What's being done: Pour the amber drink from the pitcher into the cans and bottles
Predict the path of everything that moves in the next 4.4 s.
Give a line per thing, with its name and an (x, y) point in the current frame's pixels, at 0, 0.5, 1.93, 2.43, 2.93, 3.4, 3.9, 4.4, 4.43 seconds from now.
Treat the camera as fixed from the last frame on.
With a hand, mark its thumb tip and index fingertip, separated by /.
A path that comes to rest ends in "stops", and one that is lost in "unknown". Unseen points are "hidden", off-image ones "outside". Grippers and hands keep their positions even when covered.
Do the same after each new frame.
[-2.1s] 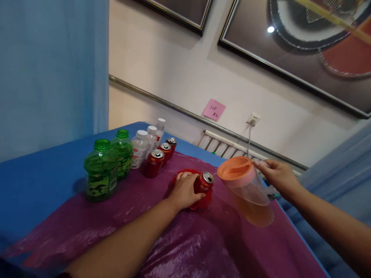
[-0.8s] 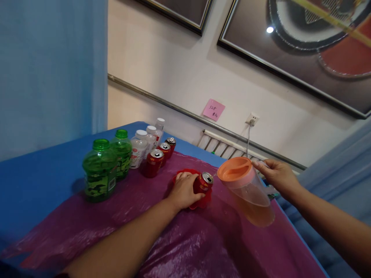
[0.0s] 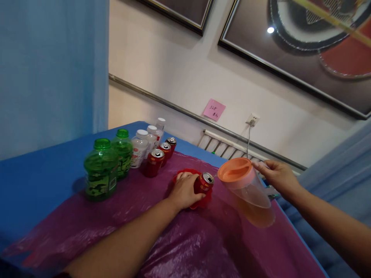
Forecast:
clear pitcher with orange lid: (246, 192) (246, 193) (243, 195) (241, 184) (245, 187) stops
red drink can: (203, 185) (204, 185) (204, 185) (202, 180) (199, 178) (205, 178) (215, 193) (285, 213) (287, 211)
left hand: (204, 197)/(201, 180) (204, 197)/(201, 180) (204, 197)/(201, 179) (203, 192)/(199, 175) (201, 185)/(196, 170) (206, 185)/(201, 166) (208, 200)/(214, 179) (207, 190)/(212, 175) (206, 189)/(212, 174)
right hand: (251, 162)/(267, 176) (251, 162)/(267, 177) (248, 166)/(263, 179) (262, 169)/(263, 179) (270, 181)/(265, 191) (249, 207)/(252, 197) (211, 200)/(220, 185) (284, 209)/(290, 210) (284, 209)/(290, 210)

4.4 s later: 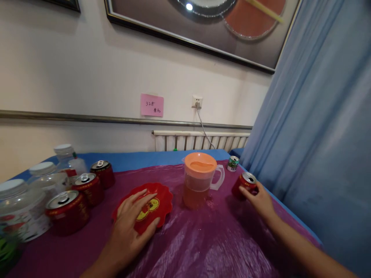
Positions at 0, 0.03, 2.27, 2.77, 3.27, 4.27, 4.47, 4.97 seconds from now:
red drink can: (244, 185) (245, 182) (246, 175) stops
red drink can: (68, 212) (68, 212) (63, 226) (83, 192) (154, 207) (140, 201) (141, 200) (143, 200)
left hand: (154, 218)/(154, 196) (153, 218)/(153, 196) (129, 215)/(139, 204) unknown
right hand: (241, 184)/(247, 180) (241, 184)/(247, 180) (24, 240)/(70, 211) (74, 198)/(98, 181) (158, 210)/(165, 188) (142, 267)/(135, 265) (143, 273)/(135, 273) (222, 173)/(226, 167)

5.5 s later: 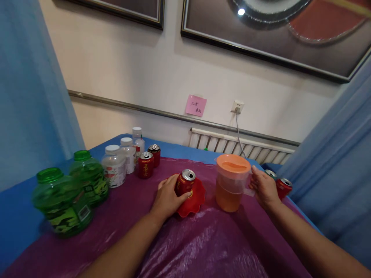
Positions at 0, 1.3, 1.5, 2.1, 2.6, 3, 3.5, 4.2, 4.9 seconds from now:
left hand: (189, 192)/(184, 176) (191, 201)/(185, 179) stops
right hand: (254, 167)/(257, 180) (227, 159)/(244, 168) (226, 159)/(244, 168) (228, 158)/(245, 167) (228, 158)/(245, 167) (228, 157)/(247, 166) stops

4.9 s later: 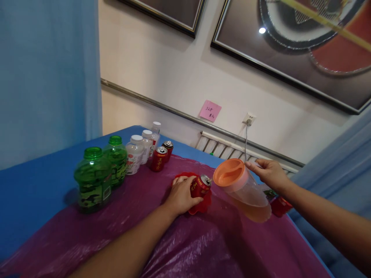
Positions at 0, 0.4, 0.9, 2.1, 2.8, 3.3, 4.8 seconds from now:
clear pitcher with orange lid: (242, 191) (242, 191) (242, 191) (241, 192) (238, 192) (234, 184) (244, 183)
red drink can: (201, 187) (201, 187) (200, 188) (201, 187) (201, 187) (200, 181) (240, 211)
left hand: (200, 200)/(197, 178) (200, 200)/(197, 178) (200, 201)/(197, 179) (201, 201)/(197, 178) (200, 200)/(196, 178) (199, 193)/(195, 175) (217, 229)/(223, 198)
right hand: (244, 163)/(261, 173) (244, 163)/(261, 173) (244, 162)/(262, 173) (244, 163)/(261, 173) (244, 165)/(259, 176) (256, 170)/(258, 183) (220, 230)/(228, 203)

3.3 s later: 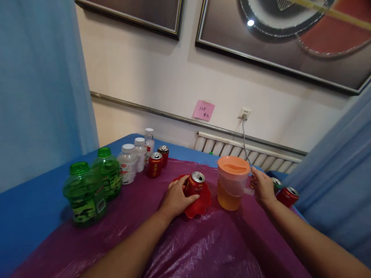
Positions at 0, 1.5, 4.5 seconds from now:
clear pitcher with orange lid: (232, 183) (241, 181) (241, 181)
red drink can: (194, 185) (218, 218) (304, 210)
red drink can: (154, 164) (154, 164) (162, 158)
left hand: (196, 196)/(191, 178) (216, 233)/(220, 200) (186, 190)/(186, 181)
right hand: (252, 167)/(256, 180) (217, 234)/(225, 204) (162, 158)/(170, 148)

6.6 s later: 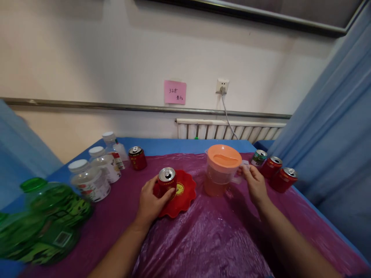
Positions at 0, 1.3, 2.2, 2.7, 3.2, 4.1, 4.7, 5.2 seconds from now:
clear pitcher with orange lid: (221, 170) (206, 185) stops
red drink can: (166, 182) (174, 189) (176, 192) stops
left hand: (172, 187)/(162, 176) (177, 201)/(170, 184) (179, 204)/(174, 188) stops
right hand: (244, 166)/(242, 169) (211, 161)/(227, 167) (207, 164)/(225, 169) stops

